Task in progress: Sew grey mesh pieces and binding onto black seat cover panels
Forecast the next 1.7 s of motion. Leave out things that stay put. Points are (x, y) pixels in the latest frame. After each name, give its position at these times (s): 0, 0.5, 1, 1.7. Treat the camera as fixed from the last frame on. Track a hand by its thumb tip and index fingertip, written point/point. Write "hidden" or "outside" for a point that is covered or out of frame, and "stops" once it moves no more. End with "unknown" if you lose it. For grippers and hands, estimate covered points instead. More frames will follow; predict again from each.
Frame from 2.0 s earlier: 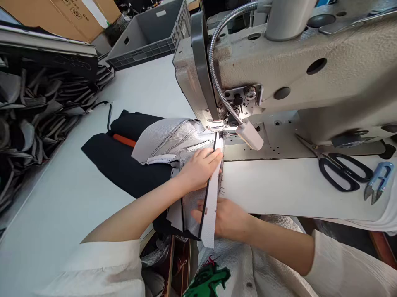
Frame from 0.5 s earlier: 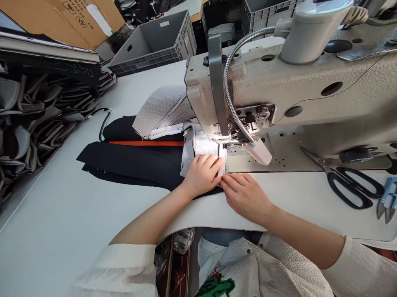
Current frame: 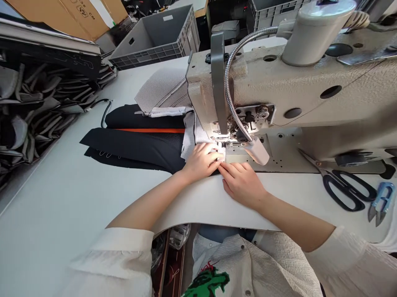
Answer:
black seat cover panel with orange stripe: (155, 139) (157, 130) (158, 118) (156, 119)
long white binding strip: (202, 134) (202, 128) (202, 115) (205, 117)
left hand: (220, 159)/(220, 158) (213, 155)/(219, 155) (212, 144)/(217, 146) (165, 144)/(166, 126)

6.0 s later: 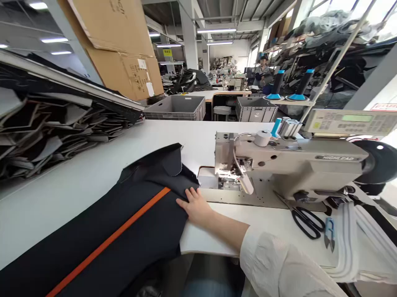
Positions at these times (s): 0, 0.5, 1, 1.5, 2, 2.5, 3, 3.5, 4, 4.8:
black seat cover panel with orange stripe: (118, 231) (161, 246) (151, 256) (158, 244) (148, 237) (153, 226) (159, 222) (162, 217) (166, 215) (164, 218)
curved grey mesh piece: hidden (195, 196) (192, 208) (191, 215) (198, 231) (201, 231) (209, 232) (207, 229) (211, 226) (212, 229)
right hand: (184, 214)/(177, 201) (213, 230)/(203, 212) (215, 223)/(210, 199) (215, 220)/(211, 197) (219, 218)/(215, 201) (214, 233)/(214, 227) (221, 219)/(218, 224) (221, 219)/(219, 223) (224, 216)/(222, 221) (225, 230)/(222, 231)

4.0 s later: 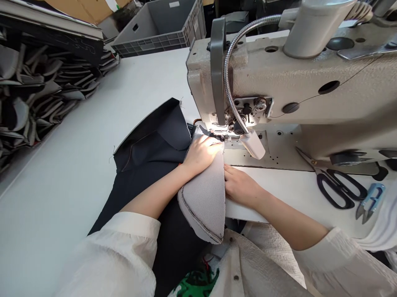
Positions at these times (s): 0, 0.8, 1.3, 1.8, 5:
black seat cover panel with orange stripe: (146, 186) (145, 189) (151, 191) (161, 206) (147, 189)
curved grey mesh piece: (203, 191) (205, 195) (207, 190) (194, 173) (200, 163)
left hand: (217, 149)/(222, 146) (217, 148)/(222, 147) (224, 157)/(223, 154) (205, 170)/(212, 151) (216, 158)/(224, 153)
right hand: (219, 182)/(217, 187) (219, 196)/(216, 197) (220, 196)/(216, 195) (218, 200)/(206, 190) (357, 266)/(334, 251)

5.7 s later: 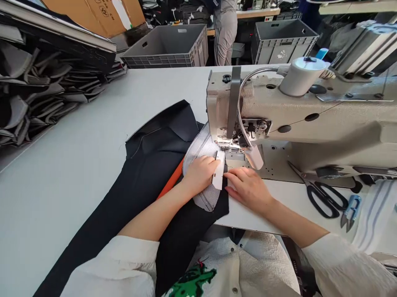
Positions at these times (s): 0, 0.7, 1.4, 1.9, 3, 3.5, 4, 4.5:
black seat cover panel with orange stripe: (146, 194) (154, 193) (159, 180) (161, 165) (147, 196) (147, 172) (146, 169) (142, 172)
curved grey mesh piece: (202, 169) (204, 168) (204, 157) (203, 150) (205, 154) (203, 140) (202, 133) (203, 132)
short white binding strip: (218, 170) (221, 175) (222, 167) (222, 160) (221, 163) (221, 155) stops
left hand: (215, 168)/(218, 166) (213, 170)/(222, 159) (218, 169)/(224, 161) (217, 160)/(222, 156) (219, 180)/(222, 172) (218, 162)/(221, 157) (214, 157)/(216, 157) (217, 159)/(214, 160)
right hand: (227, 186)/(224, 177) (225, 195)/(220, 195) (214, 198)/(214, 189) (221, 179)/(214, 176) (228, 185)/(224, 182) (231, 178)/(225, 174) (229, 174)/(222, 166) (228, 170)/(224, 160)

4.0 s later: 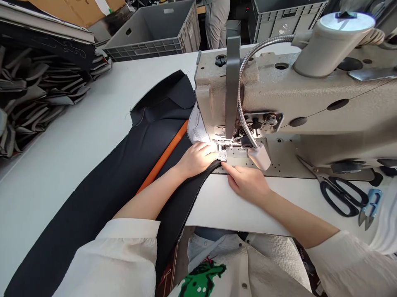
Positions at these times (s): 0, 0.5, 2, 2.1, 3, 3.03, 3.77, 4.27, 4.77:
black seat cover panel with orange stripe: (140, 177) (134, 182) (137, 190) (118, 202) (135, 184) (134, 184) (132, 190) outside outside
curved grey mesh piece: (198, 130) (193, 133) (157, 135) (159, 134) (184, 118) (184, 118) (184, 122) (5, 137) hidden
left hand: (214, 156)/(216, 156) (217, 158)/(215, 159) (216, 155)/(216, 156) (217, 154)/(217, 154) (218, 145)/(215, 147) (218, 145)/(216, 148) (200, 135)/(185, 114) (125, 160)/(140, 150) (123, 253)/(117, 232)

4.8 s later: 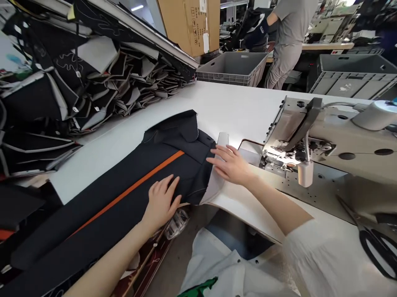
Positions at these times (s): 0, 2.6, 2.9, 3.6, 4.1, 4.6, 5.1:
black seat cover panel with orange stripe: (133, 190) (158, 141) (158, 141) (184, 141) (189, 144) (224, 141) (214, 138)
curved grey mesh piece: (218, 165) (197, 156) (197, 156) (237, 169) (260, 166) (247, 175) (233, 174)
grey and black fabric piece: hidden (204, 201) (194, 189) (187, 183) (211, 199) (214, 176) (199, 183)
left hand: (177, 195)/(180, 179) (192, 211)/(213, 194) (187, 181)/(193, 180) (195, 167)/(197, 170) (229, 175)/(228, 174) (216, 158)/(217, 162) (205, 162)/(209, 162)

